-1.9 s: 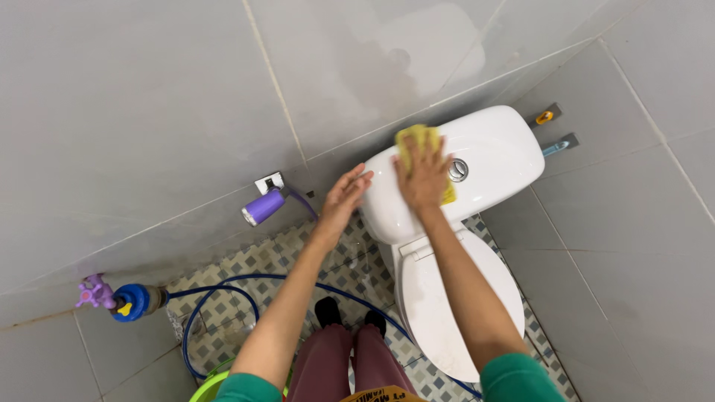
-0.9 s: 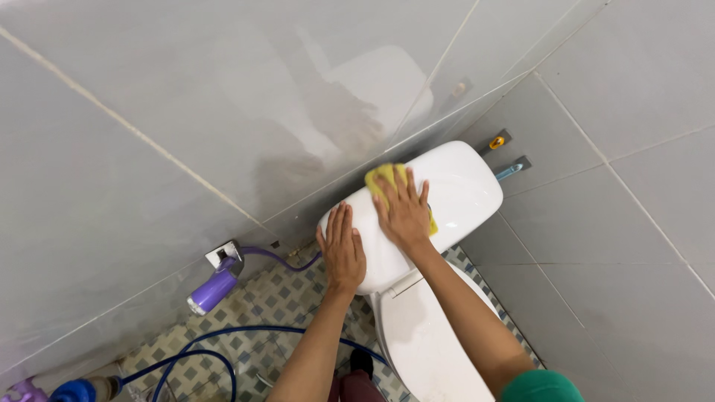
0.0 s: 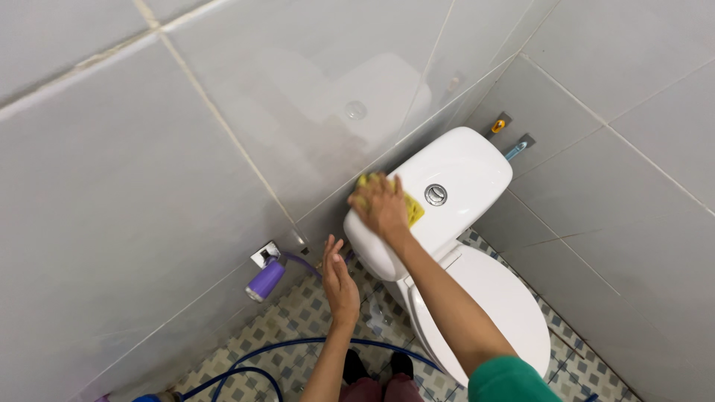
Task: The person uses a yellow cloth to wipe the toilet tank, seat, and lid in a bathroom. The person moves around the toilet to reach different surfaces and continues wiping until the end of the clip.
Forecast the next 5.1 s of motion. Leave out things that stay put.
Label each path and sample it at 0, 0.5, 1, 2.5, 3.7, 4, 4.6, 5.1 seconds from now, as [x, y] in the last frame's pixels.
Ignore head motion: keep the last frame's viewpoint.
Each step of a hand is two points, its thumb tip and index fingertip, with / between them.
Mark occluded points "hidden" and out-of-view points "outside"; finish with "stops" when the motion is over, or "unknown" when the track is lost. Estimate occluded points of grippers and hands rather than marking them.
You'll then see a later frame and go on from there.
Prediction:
yellow cloth: [391, 200] [389, 189] [380, 258] [407, 190] [445, 242] [389, 293] [457, 245] [499, 172]
left hand: [335, 253]/[343, 240] [325, 262]/[331, 246] [329, 261]/[335, 246] [373, 213]/[354, 200] [370, 210]/[358, 197] [369, 211]/[356, 198] [463, 262]/[444, 235] [436, 247]/[424, 224]
right hand: [351, 203]/[360, 188] [355, 194]/[358, 184] [361, 281]/[352, 265] [372, 190]/[371, 182] [450, 212]/[468, 230] [397, 267]/[406, 278] [479, 223]/[452, 222] [492, 161]/[497, 147]

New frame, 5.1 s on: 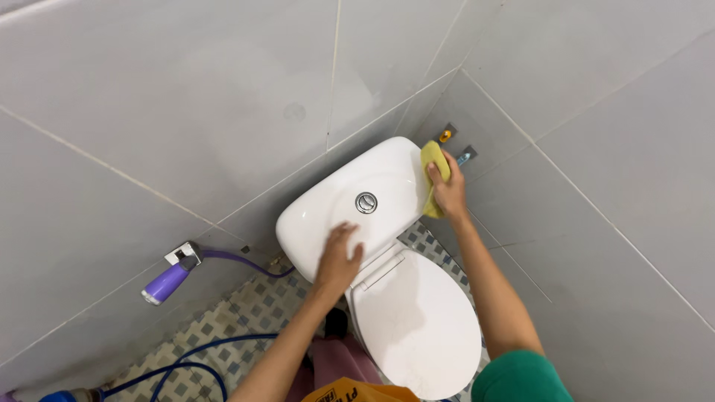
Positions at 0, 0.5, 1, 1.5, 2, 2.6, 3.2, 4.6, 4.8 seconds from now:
yellow cloth: [435, 175] [400, 195] [336, 256] [413, 213] [416, 152] [354, 169] [297, 233] [323, 263] [347, 254]
left hand: [365, 246]/[357, 223] [327, 250]/[299, 220] [299, 231]/[294, 219] [319, 236]/[297, 216] [340, 244]/[304, 220] [346, 246]/[305, 220] [242, 270]/[250, 253] [310, 270]/[295, 249] [326, 273]/[311, 254]
right hand: [428, 164]/[435, 150] [385, 206]/[388, 185] [324, 272]/[323, 251] [407, 207]/[428, 195] [405, 144]/[423, 139] [336, 162]/[349, 155] [280, 256]/[276, 233] [314, 282]/[312, 265] [341, 266]/[342, 253]

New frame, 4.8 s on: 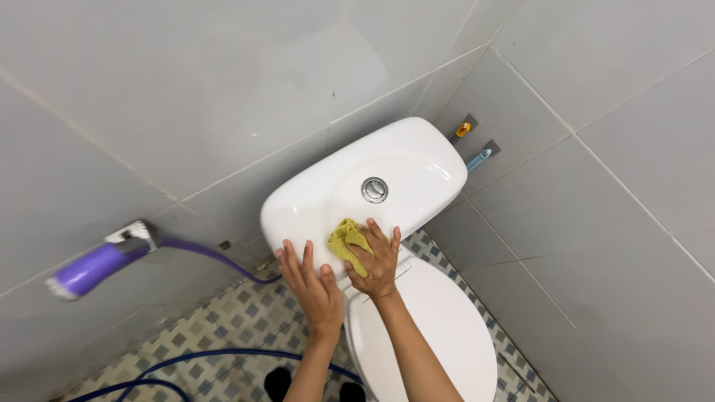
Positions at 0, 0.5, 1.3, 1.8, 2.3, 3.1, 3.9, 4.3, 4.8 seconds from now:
yellow cloth: [352, 245] [440, 188] [453, 175] [382, 216] [441, 163] [340, 167] [300, 190] [292, 210] [343, 327]
left hand: [326, 264]/[309, 241] [332, 265]/[320, 246] [331, 267]/[326, 241] [333, 265]/[327, 240] [329, 267]/[319, 242] [325, 273]/[314, 247] [325, 277]/[287, 250] [317, 290]/[293, 267] [278, 326]/[262, 313]
right hand: [344, 257]/[347, 243] [437, 193]/[435, 181] [448, 181]/[452, 164] [377, 228]/[380, 212] [435, 173]/[436, 160] [306, 157]/[320, 133] [281, 207]/[275, 185] [274, 235]/[264, 216] [336, 340]/[339, 328]

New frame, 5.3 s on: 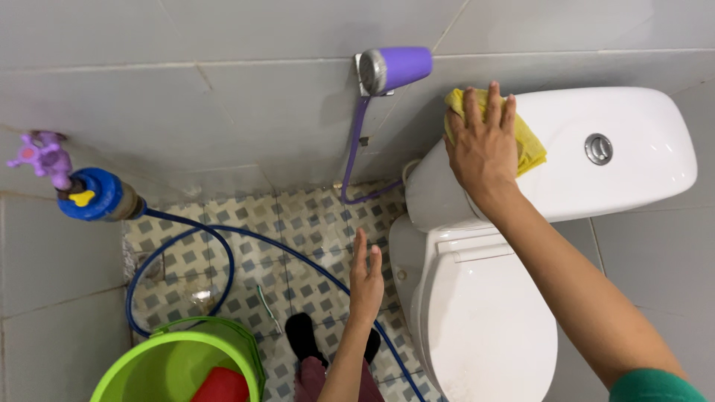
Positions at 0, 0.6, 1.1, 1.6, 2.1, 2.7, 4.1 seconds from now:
yellow cloth: [495, 134] [426, 196] [423, 213] [468, 210] [421, 182] [438, 241] [498, 230]
left hand: [377, 247]/[362, 229] [363, 232]/[355, 211] [353, 242]/[350, 224] [357, 243]/[355, 227] [365, 245]/[361, 230] [366, 242]/[363, 228] [435, 211]/[418, 196]
right hand: [445, 138]/[451, 107] [414, 208]/[411, 175] [413, 224]/[405, 197] [445, 223]/[438, 199] [406, 186]/[411, 157] [420, 250]/[418, 231] [497, 224]/[523, 224]

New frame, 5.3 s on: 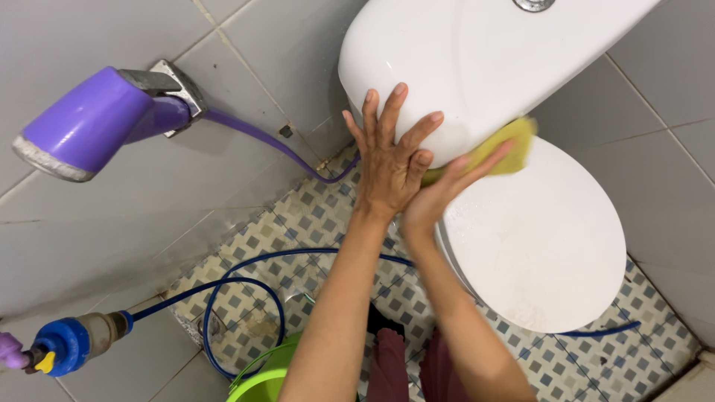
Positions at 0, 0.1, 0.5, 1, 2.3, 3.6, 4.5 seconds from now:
yellow cloth: [492, 154] [483, 164] [553, 116] [478, 158] outside [540, 58] outside
left hand: [431, 165]/[440, 121] [433, 169]/[443, 125] [434, 170]/[445, 124] [420, 162]/[426, 119] [396, 190]/[401, 151] [497, 33]/[456, 16] [509, 37]/[469, 7]
right hand: [478, 156]/[516, 140] [458, 171]/[497, 155] [552, 108]/[574, 93] [466, 165]/[496, 143] [636, 14]/[606, 5] [500, 85]/[491, 60] outside

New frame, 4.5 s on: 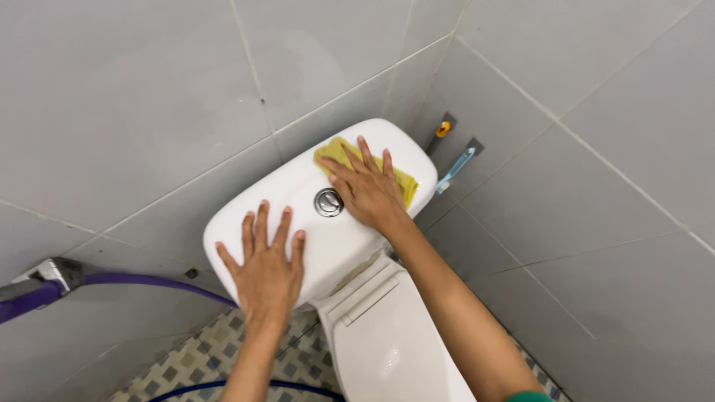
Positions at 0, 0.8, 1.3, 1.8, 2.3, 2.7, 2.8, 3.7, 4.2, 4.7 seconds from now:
yellow cloth: [363, 171] [367, 176] [410, 131] [439, 182] [402, 295] [436, 179] [425, 175] hidden hidden [431, 173]
left hand: [302, 233]/[288, 209] [301, 235]/[286, 211] [298, 231]/[287, 210] [297, 234]/[286, 209] [303, 230]/[292, 208] [410, 182]/[393, 150] [410, 180]/[391, 147] [424, 195]/[406, 157] [417, 204]/[434, 175] [417, 205]/[436, 177]
right hand: [335, 174]/[328, 154] [325, 186]/[315, 165] [369, 113]/[372, 110] [419, 173]/[441, 156] [420, 266]/[410, 266] [436, 170]/[433, 151] [422, 163]/[414, 144] [400, 152]/[385, 157] [416, 196]/[407, 193] [433, 185]/[425, 174]

